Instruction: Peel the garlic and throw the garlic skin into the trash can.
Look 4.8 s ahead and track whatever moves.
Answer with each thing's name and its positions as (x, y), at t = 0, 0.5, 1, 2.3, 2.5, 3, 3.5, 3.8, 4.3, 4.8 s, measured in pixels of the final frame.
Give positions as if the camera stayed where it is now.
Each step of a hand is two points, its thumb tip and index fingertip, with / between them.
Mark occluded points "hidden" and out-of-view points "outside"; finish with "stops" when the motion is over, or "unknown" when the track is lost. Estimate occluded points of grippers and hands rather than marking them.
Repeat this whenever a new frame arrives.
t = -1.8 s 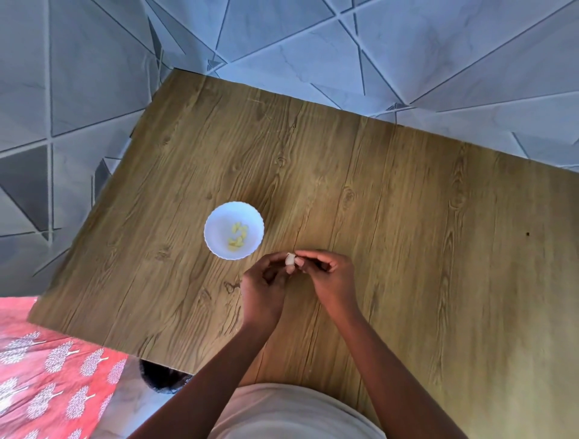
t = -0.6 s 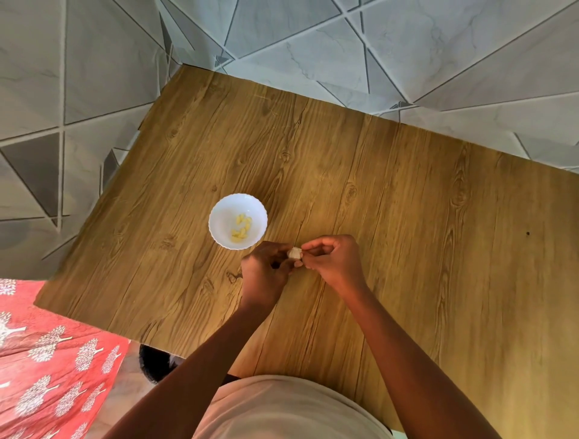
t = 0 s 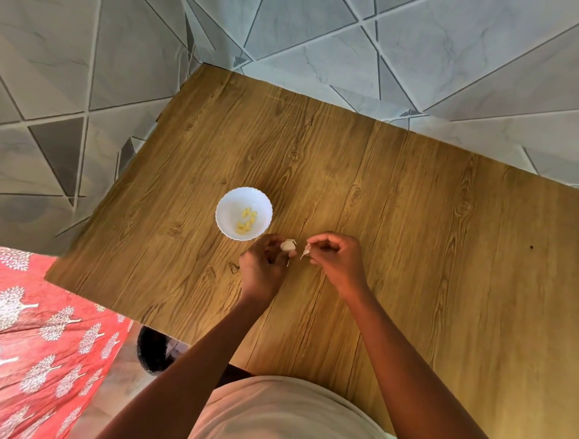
small garlic clove: (307, 250) (298, 274) (286, 290) (283, 285) (285, 281) (291, 274) (290, 277) (290, 285) (295, 279) (294, 282)
left hand: (292, 253)/(285, 242) (269, 275)/(268, 265) (265, 285)/(269, 280) (276, 283)/(281, 273) (283, 281)/(288, 274) (282, 276)/(288, 272) (276, 274)/(285, 273) (285, 289)/(290, 287) (286, 279)/(292, 276) (291, 291)/(297, 284)
right hand: (309, 249)/(308, 242) (294, 275)/(293, 268) (287, 287)/(284, 288) (283, 288)/(288, 287) (287, 284)/(288, 285) (295, 278)/(291, 277) (294, 281)/(289, 286) (305, 280)/(300, 283) (300, 292)/(295, 291) (313, 278)/(306, 282)

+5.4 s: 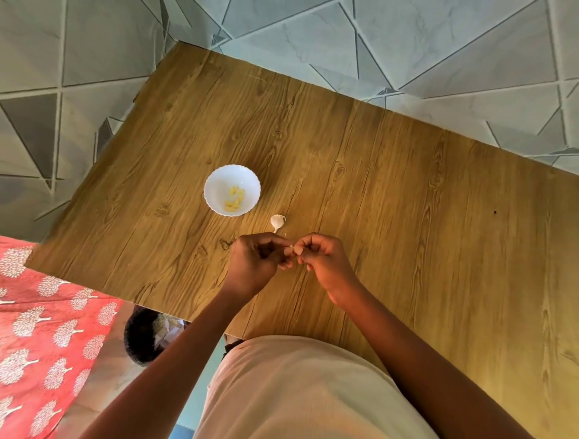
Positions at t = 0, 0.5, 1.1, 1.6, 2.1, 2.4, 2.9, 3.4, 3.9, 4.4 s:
small garlic clove: (292, 248) (284, 246) (287, 246) (289, 250) (279, 251) (282, 252) (289, 253) (290, 252) (287, 256) (270, 246)
left hand: (289, 248)/(291, 242) (279, 245)/(282, 239) (282, 246)/(283, 237) (285, 249)/(287, 244) (274, 250)/(274, 243) (277, 251)/(276, 244) (278, 251)/(275, 246) (270, 263)/(276, 255) (283, 256)/(285, 251) (265, 247)/(271, 247)
right hand: (299, 249)/(295, 252) (294, 256)/(294, 254) (287, 250)/(289, 244) (294, 255)/(291, 245) (302, 261)/(293, 255) (295, 266)/(300, 260) (293, 257)/(295, 249) (293, 257)/(293, 251) (287, 258)/(290, 253) (286, 269)/(289, 271)

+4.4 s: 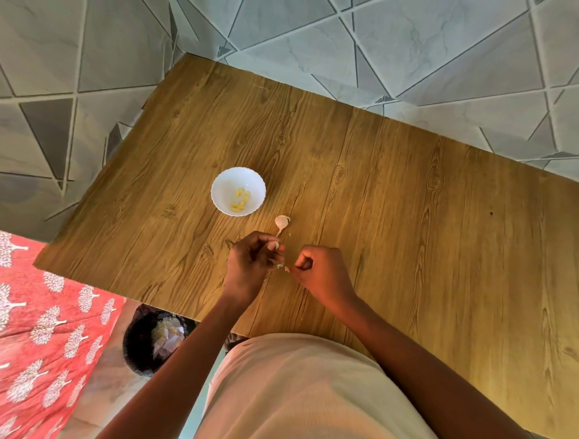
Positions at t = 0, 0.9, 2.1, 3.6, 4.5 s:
small garlic clove: (276, 244) (286, 249) (296, 246) stops
left hand: (271, 246)/(277, 245) (281, 253)/(283, 247) (293, 253)/(293, 246) (289, 253)/(288, 242) (287, 252)/(288, 248)
right hand: (291, 267)/(294, 269) (306, 263)/(294, 252) (301, 247)/(302, 236) stops

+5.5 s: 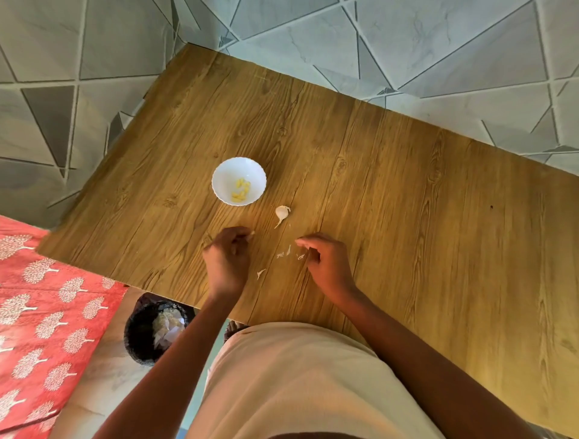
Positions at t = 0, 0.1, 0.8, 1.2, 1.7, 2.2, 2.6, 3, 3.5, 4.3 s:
small garlic clove: (252, 234) (239, 234) (231, 236) stops
bits of garlic skin: (285, 254) (285, 254) (285, 254) (270, 268) (264, 273) (265, 277) (266, 280) (267, 283) (250, 264) (242, 262)
left hand: (245, 239)/(249, 233) (228, 240)/(234, 233) (227, 269)/(227, 258) (226, 280)/(231, 265) (220, 279)/(227, 269) (217, 277)/(225, 267) (216, 277)/(225, 267) (219, 273)/(226, 263) (237, 239)/(272, 241) (227, 234)/(258, 243)
right hand: (312, 254)/(298, 238) (312, 253)/(302, 232) (305, 251)/(317, 233) (272, 262)/(283, 241) (262, 274)/(271, 252) (248, 261)/(266, 242) (256, 298)/(257, 271) (265, 294)/(265, 287) (248, 261)/(241, 255) (284, 246)/(280, 242)

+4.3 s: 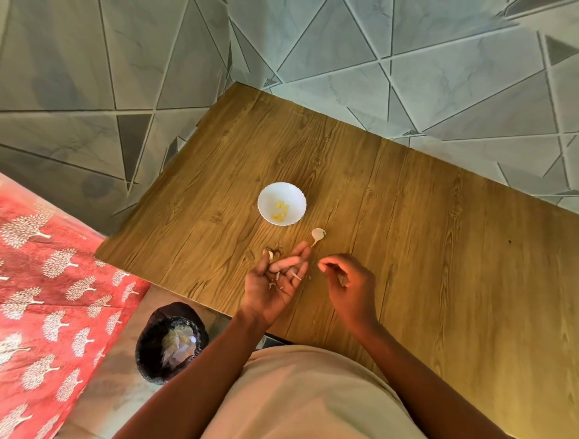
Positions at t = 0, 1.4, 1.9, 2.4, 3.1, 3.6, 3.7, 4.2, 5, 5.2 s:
bits of garlic skin: (282, 278) (247, 295) (247, 296) (246, 296) (239, 299) (222, 301) (222, 301) (167, 332) stops
left hand: (271, 250)/(304, 260) (241, 265)/(274, 264) (243, 266)/(274, 265) (241, 266)/(275, 266) (233, 270)/(266, 268) (216, 271)/(250, 270) (216, 271)/(249, 270) (150, 305)/(177, 290) (142, 350)/(160, 335) (142, 351)/(159, 340)
right hand: (327, 265)/(323, 260) (298, 289)/(305, 270) (318, 300)/(320, 287) (301, 290)/(301, 283) (292, 292)/(290, 291) (281, 289)/(276, 286) (280, 290)/(276, 288) (194, 308)/(191, 309) (156, 356)/(150, 352) (158, 353)/(158, 343)

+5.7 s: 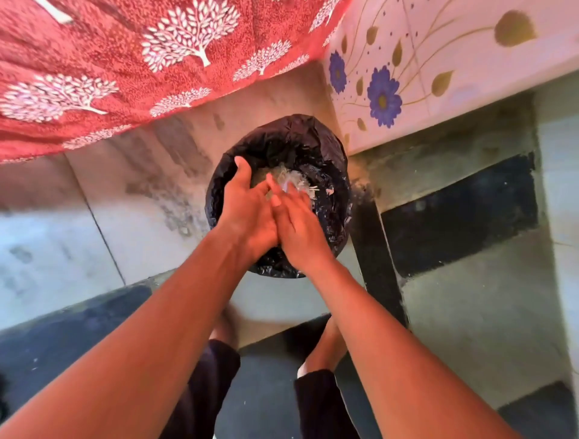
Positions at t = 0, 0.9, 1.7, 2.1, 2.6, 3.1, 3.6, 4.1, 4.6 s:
left hand: (241, 157)/(288, 180) (399, 270)/(392, 235) unknown
right hand: (276, 197)/(274, 177) (525, 303)/(508, 266) unknown

